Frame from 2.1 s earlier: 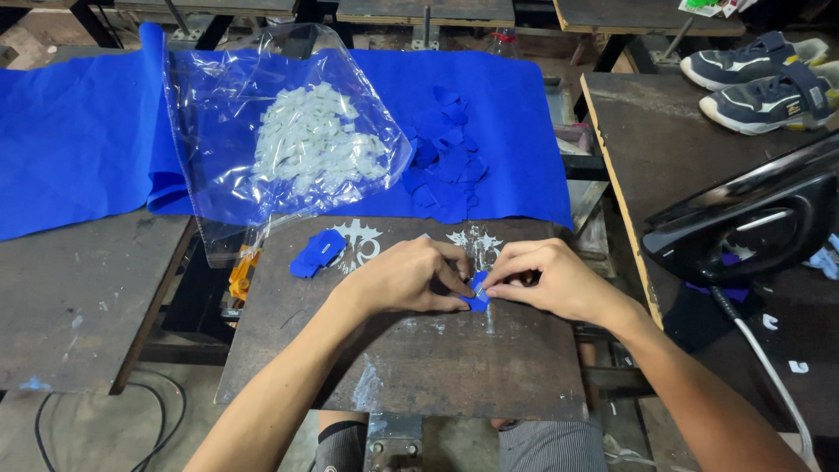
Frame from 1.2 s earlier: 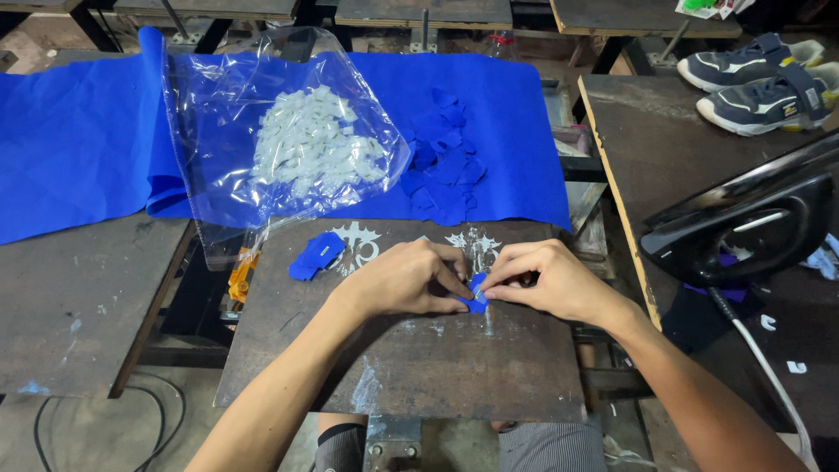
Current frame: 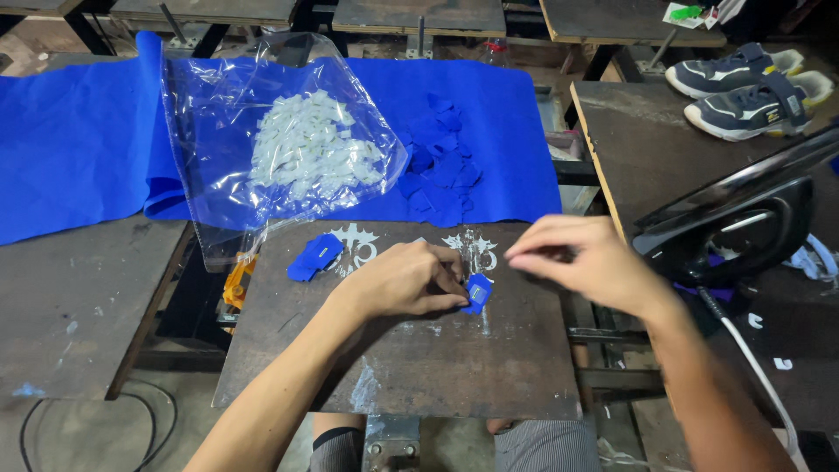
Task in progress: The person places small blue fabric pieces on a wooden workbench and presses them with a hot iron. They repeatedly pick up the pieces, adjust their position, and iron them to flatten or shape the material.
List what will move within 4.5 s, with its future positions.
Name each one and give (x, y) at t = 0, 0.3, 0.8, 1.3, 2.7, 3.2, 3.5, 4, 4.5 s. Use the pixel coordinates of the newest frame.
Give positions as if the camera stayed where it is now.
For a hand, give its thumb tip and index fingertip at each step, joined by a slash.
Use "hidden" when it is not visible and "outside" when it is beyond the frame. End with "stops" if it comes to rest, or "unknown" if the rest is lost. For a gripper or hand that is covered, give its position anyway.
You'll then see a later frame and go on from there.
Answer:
black and chrome clothes iron: (742, 218) (742, 218) (735, 219) (737, 207) (608, 310) (609, 309) (607, 310) (606, 312) (618, 302)
right hand: (514, 261)/(504, 255) (797, 233)/(761, 223) (761, 223)/(785, 217) (751, 197)/(768, 157) (574, 289)/(555, 259) (579, 290)/(559, 253) (577, 290)/(558, 258) (574, 288)/(556, 261) (593, 280)/(570, 245)

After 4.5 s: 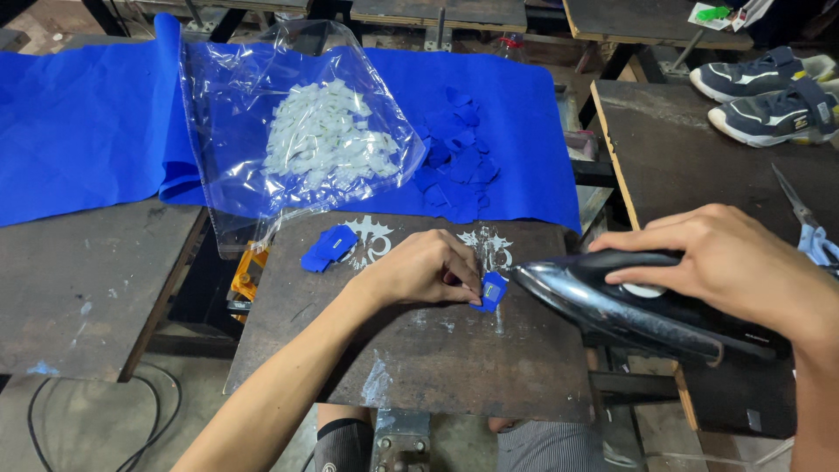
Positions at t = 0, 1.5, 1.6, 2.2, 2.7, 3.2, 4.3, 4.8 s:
black and chrome clothes iron: (642, 305) (647, 270) (647, 258) (643, 262) (643, 264) (643, 266) (644, 268) (648, 271)
left hand: (482, 305)/(482, 298) (486, 296)/(490, 285) (486, 296)/(490, 286) (485, 292)/(492, 287) (484, 290)/(493, 287) (470, 278)/(492, 278) (484, 310)/(499, 290) (477, 308)/(479, 282)
right hand: (615, 282)/(592, 246) (649, 236)/(649, 196) (651, 228)/(657, 186) (646, 232)/(654, 188) (646, 234)/(653, 189) (646, 236)/(651, 191) (645, 238)/(648, 194) (646, 242)/(646, 200)

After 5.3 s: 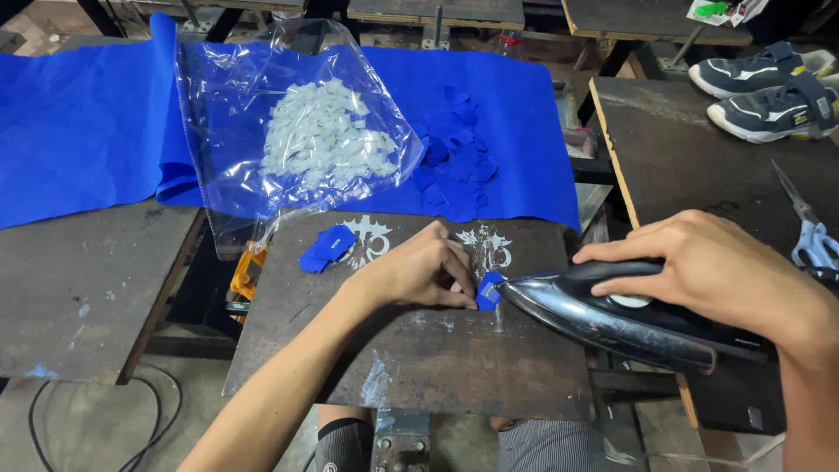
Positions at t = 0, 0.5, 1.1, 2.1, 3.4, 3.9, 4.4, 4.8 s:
black and chrome clothes iron: (632, 316) (622, 315) (620, 312) (615, 310) (630, 310) (610, 311) stops
left hand: (477, 313)/(471, 305) (480, 311)/(470, 303) (478, 311)/(466, 303) (478, 309)/(463, 303) (478, 309)/(462, 303) (476, 307)/(465, 301) (477, 309)/(497, 269) (479, 315)/(500, 272)
right hand: (600, 291)/(578, 260) (586, 293)/(564, 265) (581, 293)/(564, 264) (579, 294)/(562, 266) (594, 291)/(574, 267) (575, 296)/(557, 268) stops

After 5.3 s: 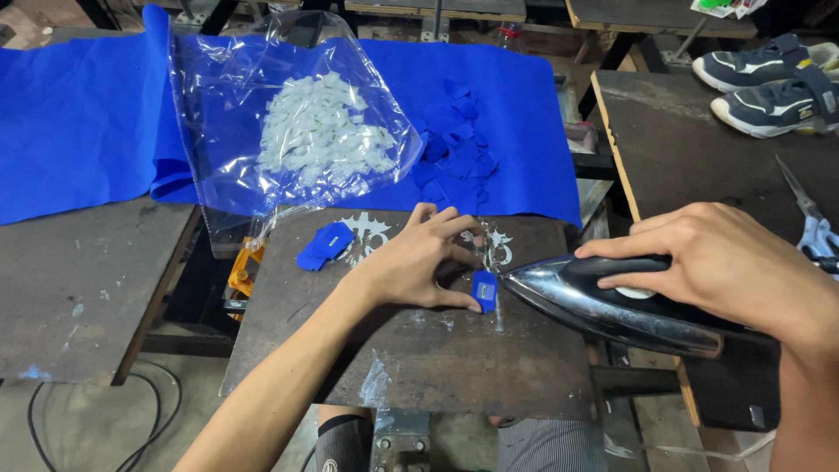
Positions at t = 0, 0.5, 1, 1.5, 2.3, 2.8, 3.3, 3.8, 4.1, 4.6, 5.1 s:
black and chrome clothes iron: (629, 303) (609, 306) (611, 306) (605, 302) (605, 297) (608, 299) (605, 298) (602, 294) (600, 297) (601, 293) (606, 299)
right hand: (605, 289)/(576, 256) (579, 295)/(554, 265) (581, 297)/(556, 267) (582, 296)/(554, 262) (577, 288)/(552, 256) stops

